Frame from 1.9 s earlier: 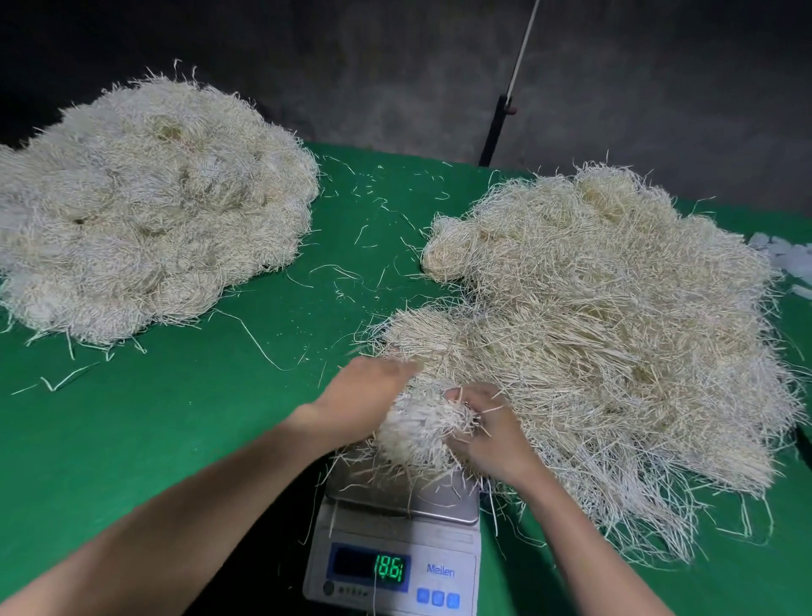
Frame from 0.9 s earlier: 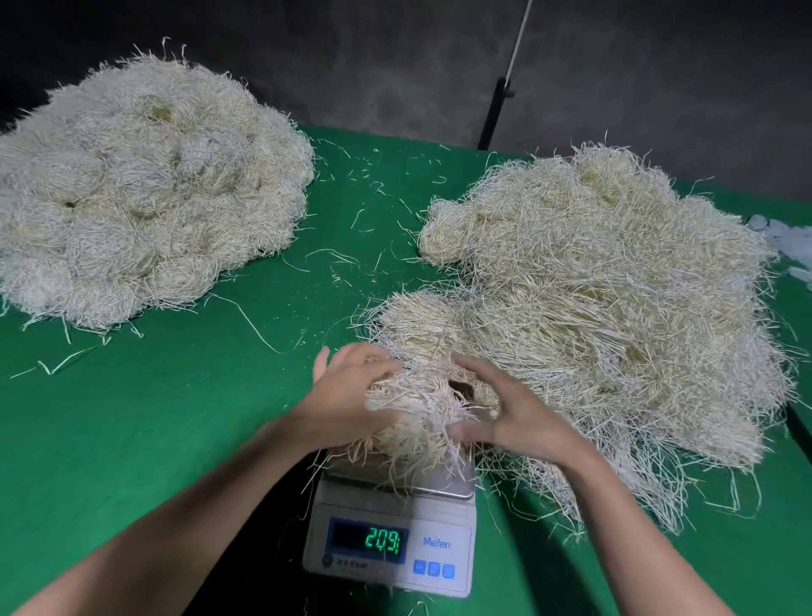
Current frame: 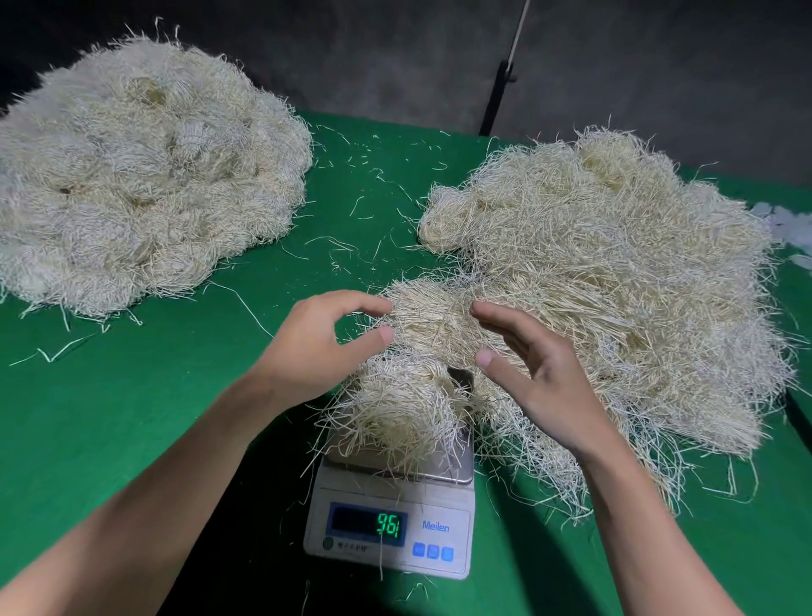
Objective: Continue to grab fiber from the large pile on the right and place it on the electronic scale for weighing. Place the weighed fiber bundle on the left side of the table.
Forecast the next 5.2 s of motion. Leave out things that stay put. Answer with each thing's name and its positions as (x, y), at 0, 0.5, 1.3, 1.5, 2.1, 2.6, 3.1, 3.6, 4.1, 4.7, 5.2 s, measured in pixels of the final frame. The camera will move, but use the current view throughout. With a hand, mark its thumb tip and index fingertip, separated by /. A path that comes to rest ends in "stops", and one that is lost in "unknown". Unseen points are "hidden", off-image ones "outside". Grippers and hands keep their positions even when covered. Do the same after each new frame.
bundle of pale shredded fiber: (398, 409) (398, 409) (403, 400) (415, 346) (450, 255) (522, 241) (486, 272) (492, 259) (486, 251) (498, 279) (523, 264)
left hand: (389, 324)/(394, 301) (391, 329)/(398, 308) (385, 361)/(405, 357) (397, 295)/(389, 307) unknown
right hand: (475, 354)/(468, 302) (470, 358)/(466, 306) (398, 370)/(410, 358) (417, 314)/(432, 298) (432, 236)/(438, 187) (549, 206)/(535, 231) (480, 221)/(503, 182) (501, 217)/(495, 232) (480, 244)/(479, 257) (506, 242)/(495, 263) (546, 206)/(524, 234)

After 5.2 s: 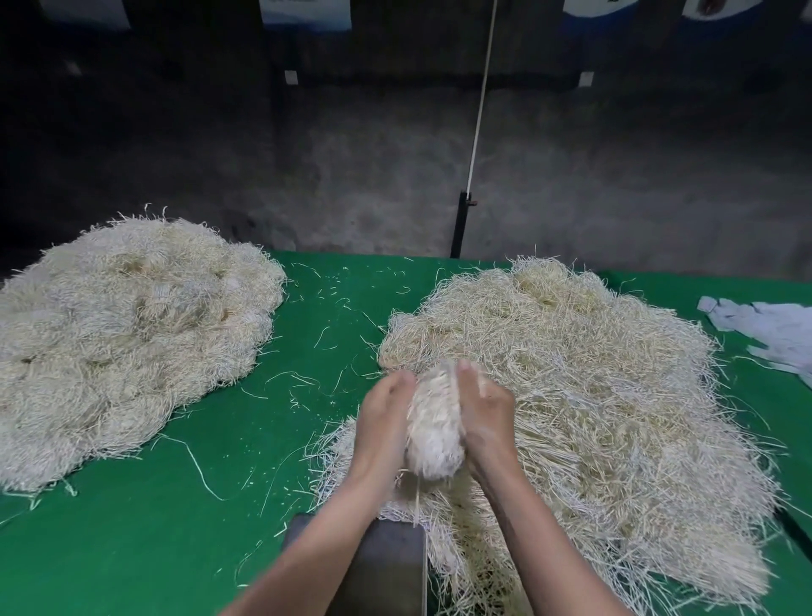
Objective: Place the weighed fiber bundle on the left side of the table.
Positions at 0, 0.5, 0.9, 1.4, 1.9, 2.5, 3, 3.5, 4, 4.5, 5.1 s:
bundle of pale shredded fiber: (434, 419) (431, 435) (425, 440) (425, 421) (430, 462) (443, 414) (420, 437) (433, 441) (428, 443) (318, 433) hidden
left hand: (409, 370)/(413, 367) (423, 394)/(438, 420) (411, 390)/(416, 396) (405, 373)/(437, 404) (416, 413)/(433, 439) (416, 377)/(454, 401) (391, 383)/(402, 422) (407, 403)/(427, 425) (398, 457)/(392, 430) (311, 453)/(281, 417) unknown
right hand: (455, 355)/(443, 380) (445, 387)/(427, 409) (436, 389)/(440, 363) (438, 400)/(427, 428) (443, 409)/(429, 412) (472, 392)/(450, 397) (451, 409)/(437, 412) (449, 414)/(468, 399) (437, 441)/(461, 424) (323, 477)/(343, 434) unknown

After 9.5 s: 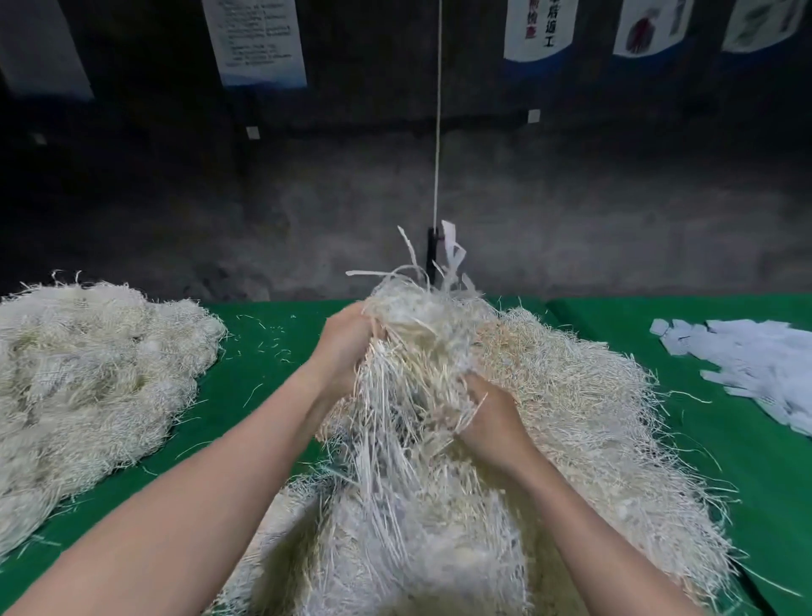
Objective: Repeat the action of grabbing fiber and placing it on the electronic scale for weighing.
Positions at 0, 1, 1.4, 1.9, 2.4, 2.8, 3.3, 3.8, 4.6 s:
bundle of pale shredded fiber: (416, 343) (391, 315) (414, 376) (401, 336) (356, 289) (405, 365) (301, 328) (280, 318) (188, 326)
left hand: (383, 346)/(399, 322) (385, 315)/(396, 300) (404, 424)/(407, 364) (403, 300)/(397, 306) (369, 268)/(366, 261) (377, 400)/(379, 390) (248, 356)/(272, 341) (208, 333)/(225, 333) (78, 382)/(102, 351)
right hand: (451, 423)/(441, 373) (341, 412)/(393, 328) (460, 405)/(447, 386) (443, 433)/(442, 403) (411, 396)/(467, 270) (408, 388)/(404, 382) (454, 421)/(451, 431) (198, 354)/(239, 305) (88, 349)/(124, 329)

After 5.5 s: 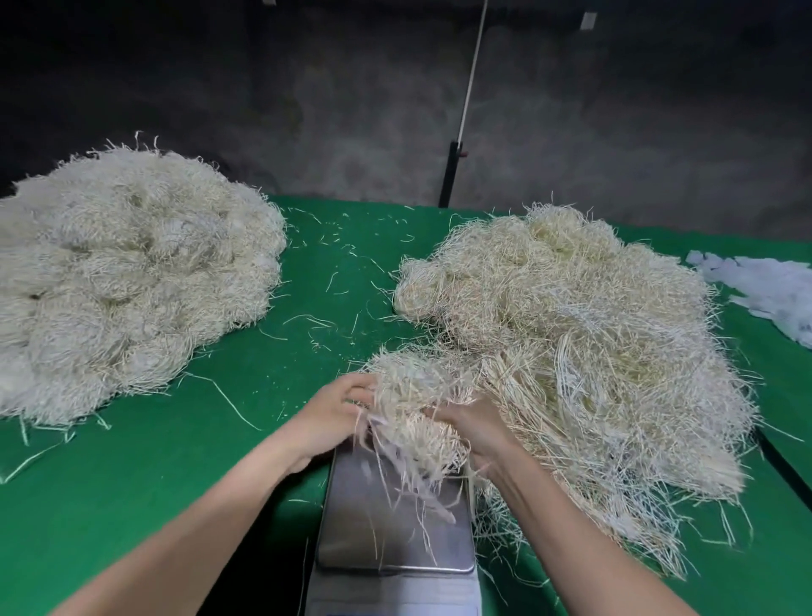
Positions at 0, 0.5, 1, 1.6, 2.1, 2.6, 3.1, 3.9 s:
bundle of pale shredded fiber: (412, 419) (408, 475) (396, 489) (402, 483) stops
left hand: (365, 437)/(381, 382) (387, 456)/(390, 435) (365, 464)/(374, 449) (321, 395)/(342, 390) (337, 394)/(353, 388) (359, 392)/(371, 387) (531, 334)/(542, 335) (590, 331)/(587, 316)
right hand: (419, 418)/(453, 390) (416, 476)/(424, 407) (419, 495)/(428, 428) (455, 444)/(453, 391) (460, 437)/(454, 395) (477, 428)/(469, 397) (553, 367)/(590, 357) (595, 331)/(620, 333)

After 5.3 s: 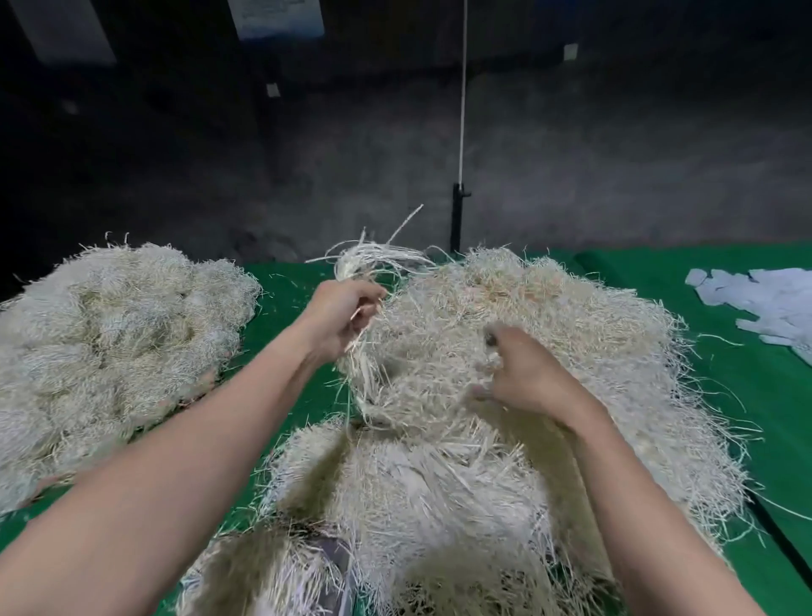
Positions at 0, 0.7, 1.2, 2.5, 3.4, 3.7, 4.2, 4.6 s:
bundle of pale shredded fiber: (260, 574) (260, 574) (260, 574) (218, 610) outside outside outside outside
small tuft of pale fiber strands: (363, 305) (330, 376) (287, 367) (208, 571) hidden hidden hidden hidden
left hand: (379, 295)/(385, 297) (279, 352)/(277, 372) (260, 358)/(266, 352) (198, 576)/(206, 493) (107, 500)/(105, 506) (115, 503)/(114, 504) (131, 501)/(136, 503) (219, 553)/(248, 541)
right hand: (448, 391)/(470, 320) (519, 405)/(516, 390) (266, 413)/(279, 331) (262, 595)/(252, 539) (242, 572)/(243, 505) (247, 572)/(242, 508) (253, 567)/(247, 504) outside/(209, 562)

